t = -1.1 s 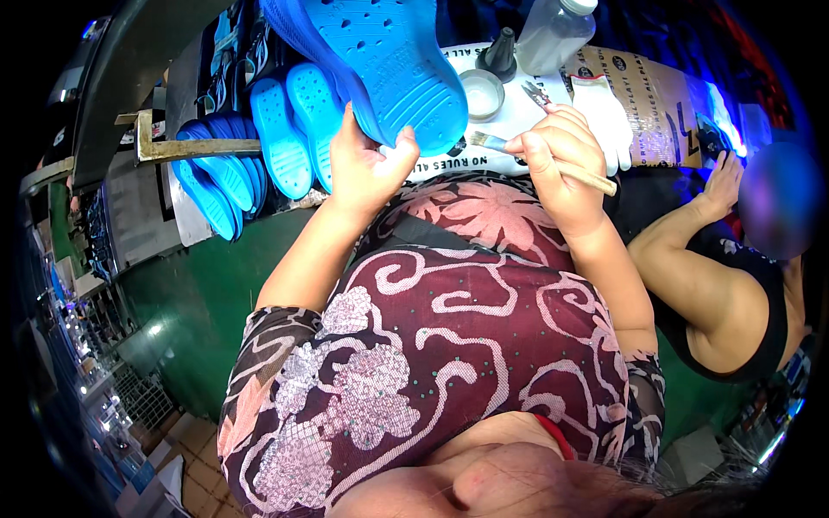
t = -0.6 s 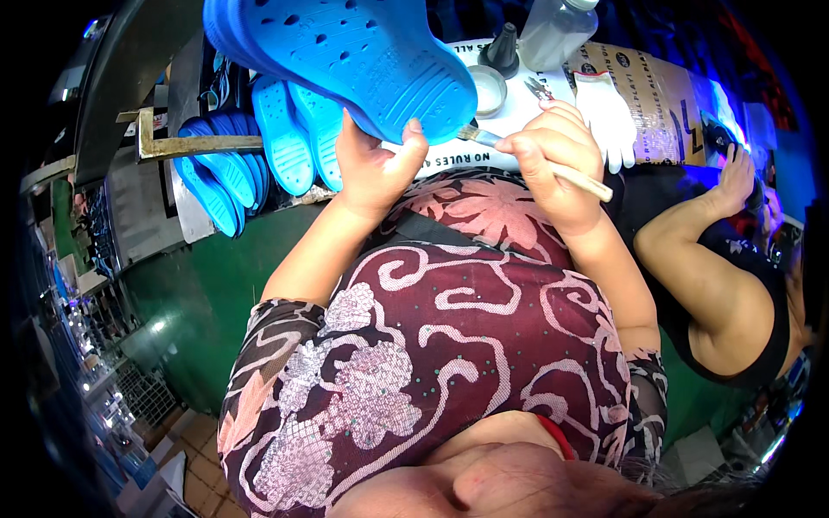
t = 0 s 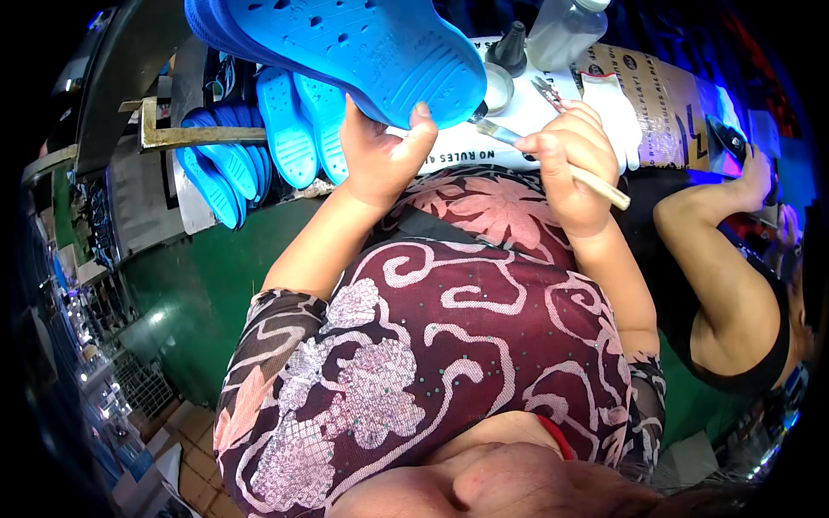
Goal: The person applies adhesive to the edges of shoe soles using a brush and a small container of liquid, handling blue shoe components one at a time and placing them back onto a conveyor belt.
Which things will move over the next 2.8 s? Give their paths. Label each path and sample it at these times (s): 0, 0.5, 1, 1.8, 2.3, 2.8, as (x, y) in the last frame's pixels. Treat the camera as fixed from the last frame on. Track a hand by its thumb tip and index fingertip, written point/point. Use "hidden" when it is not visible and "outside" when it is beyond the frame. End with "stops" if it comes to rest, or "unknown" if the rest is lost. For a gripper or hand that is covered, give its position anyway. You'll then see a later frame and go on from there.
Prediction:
bunch of blue shoe soles: (352, 52) (431, 9) hidden hidden hidden hidden
wooden-handled glue brush: (551, 158) (607, 170) (602, 184) (579, 151) (509, 89) (503, 87)
left hand: (426, 109)/(387, 66) (416, 120)/(426, 41) unknown
right hand: (539, 135)/(535, 148) (604, 147)/(588, 156) (608, 158)/(590, 168) (584, 123)/(562, 139) (489, 82)/(498, 86) (479, 80)/(490, 85)

